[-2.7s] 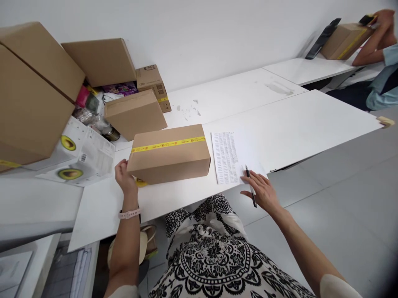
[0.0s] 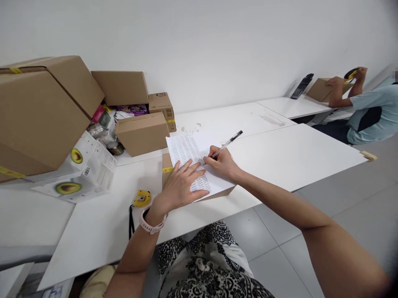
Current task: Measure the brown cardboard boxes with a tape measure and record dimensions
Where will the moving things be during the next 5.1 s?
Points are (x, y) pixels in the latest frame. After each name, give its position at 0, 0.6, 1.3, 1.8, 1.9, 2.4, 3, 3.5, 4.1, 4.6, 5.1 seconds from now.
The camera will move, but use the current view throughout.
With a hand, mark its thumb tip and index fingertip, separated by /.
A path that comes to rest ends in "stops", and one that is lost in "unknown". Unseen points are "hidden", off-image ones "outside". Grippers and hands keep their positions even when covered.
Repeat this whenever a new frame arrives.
black and clear pen: (226, 144) (225, 145) (223, 145) (224, 145) (224, 145) (226, 144) (224, 144) (225, 144) (225, 144) (226, 143) (244, 158)
right hand: (205, 159)/(212, 161) (205, 159)/(212, 161) (206, 160)/(212, 161) (206, 159)/(212, 160) (206, 159)/(212, 161) (207, 159)/(213, 160) (207, 159)/(213, 160) (207, 159)/(213, 159) (208, 159)/(214, 159) (209, 159)/(214, 159) (226, 143)/(225, 147)

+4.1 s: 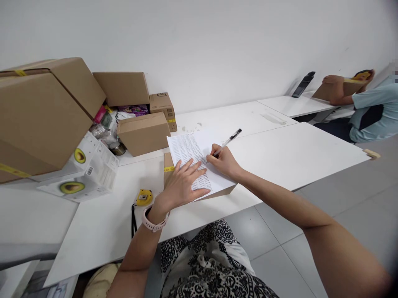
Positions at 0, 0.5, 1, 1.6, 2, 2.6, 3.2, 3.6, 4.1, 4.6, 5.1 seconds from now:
brown cardboard box with yellow tape stripe: (198, 176) (198, 176) (198, 176) (198, 176) (198, 176) (198, 176) (198, 176) (198, 176) (198, 176) (188, 163) (194, 174)
printed white paper sheet: (200, 160) (200, 160) (203, 162) (209, 167) (210, 167) (247, 160) (252, 176) stops
black and clear pen: (226, 143) (225, 142) (245, 163) (295, 198) hidden (284, 175) (254, 182) (233, 184) (233, 197) stops
yellow tape measure: (144, 198) (144, 198) (144, 198) (144, 198) (144, 198) (144, 198) (144, 198) (144, 198) (147, 199) (152, 208) (146, 203)
right hand: (209, 158)/(215, 158) (210, 158)/(215, 158) (226, 142)/(226, 146) (233, 166)/(245, 164) (239, 170)/(250, 166) (266, 170)/(277, 171) (251, 177)/(246, 178) (232, 172)/(223, 169) (238, 177)/(233, 172) (214, 178)/(214, 167) (225, 163)/(225, 161)

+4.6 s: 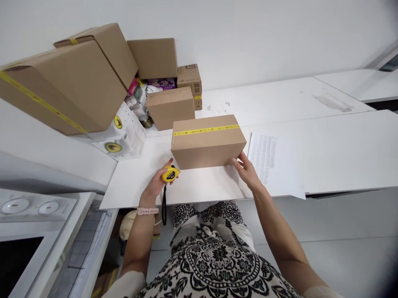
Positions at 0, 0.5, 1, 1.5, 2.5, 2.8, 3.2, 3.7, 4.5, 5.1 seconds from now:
brown cardboard box with yellow tape stripe: (208, 142) (212, 152) stops
yellow tape measure: (170, 175) (166, 169) (192, 194) (176, 158) (164, 147) (165, 147) (165, 147) (168, 150) stops
left hand: (167, 169)/(174, 161) (160, 163)/(174, 154) (192, 203)/(196, 159) (172, 161)/(182, 153) (164, 144)/(169, 146) (164, 142)/(168, 146) (165, 144)/(170, 144) (173, 153)/(176, 148) stops
right hand: (233, 159)/(234, 149) (248, 146)/(249, 144) (200, 182)/(203, 189) (243, 140)/(244, 146) (242, 140)/(237, 140) (242, 140)/(239, 138) (242, 140)/(241, 137) stops

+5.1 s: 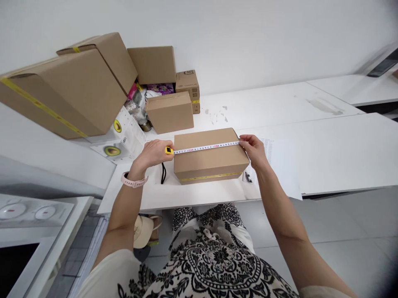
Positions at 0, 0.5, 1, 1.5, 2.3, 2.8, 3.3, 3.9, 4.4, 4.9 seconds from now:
yellow tape measure: (169, 151) (181, 161) (223, 204) (218, 188) (212, 180) (216, 180) (223, 182) stops
left hand: (170, 154)/(173, 152) (185, 163)/(189, 160) (221, 207)/(226, 188) (223, 190)/(219, 172) (226, 187)/(222, 179) (216, 172)/(220, 176) (229, 176)/(221, 173) stops
right hand: (239, 142)/(239, 139) (247, 139)/(248, 134) (217, 131)/(216, 128) (210, 128)/(209, 123) (209, 130)/(210, 126) (212, 131)/(211, 127) (213, 130)/(212, 128) (212, 130)/(212, 128) (217, 129)/(215, 128) (219, 129)/(216, 128)

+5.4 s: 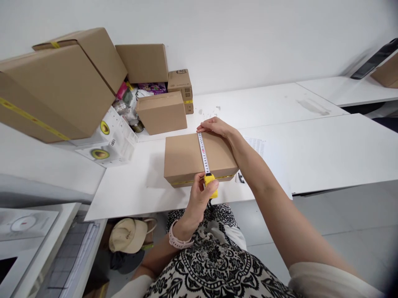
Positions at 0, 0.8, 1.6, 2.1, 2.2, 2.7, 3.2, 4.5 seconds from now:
brown cardboard box with yellow tape stripe: (200, 159) (200, 159) (200, 159) (207, 162) (213, 158) (189, 161) stops
yellow tape measure: (211, 185) (209, 186) (149, 199) (151, 184) (151, 180) (186, 205) (222, 190) (186, 197)
left hand: (218, 179)/(210, 177) (213, 179)/(211, 177) (151, 197)/(144, 189) (149, 182)/(149, 173) (151, 175)/(151, 167) (183, 198)/(186, 184) (230, 182)/(223, 180) (185, 189)/(189, 189)

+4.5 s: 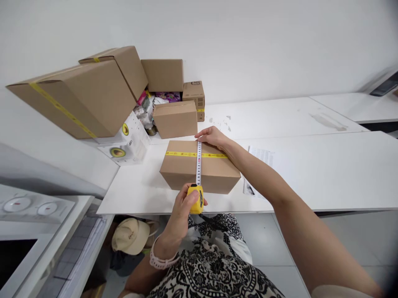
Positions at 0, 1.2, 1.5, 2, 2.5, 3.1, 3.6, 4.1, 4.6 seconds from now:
yellow tape measure: (195, 199) (193, 189) (197, 187) (197, 185) (197, 185) (197, 185) (197, 185) (198, 193) (205, 197)
left hand: (197, 189)/(200, 190) (195, 186)/(194, 181) (201, 188)/(195, 179) (202, 192)/(196, 180) (201, 191)/(196, 180) (201, 193)/(196, 180) (201, 191)/(197, 180) (206, 209)/(196, 181) (207, 205)/(206, 186)
right hand: (196, 141)/(195, 139) (205, 141)/(202, 136) (206, 140)/(202, 137) (209, 138)/(202, 138) (208, 138)/(204, 139) (213, 144)/(207, 141) (205, 139)/(203, 137) (216, 145)/(210, 143) (264, 189)/(262, 190)

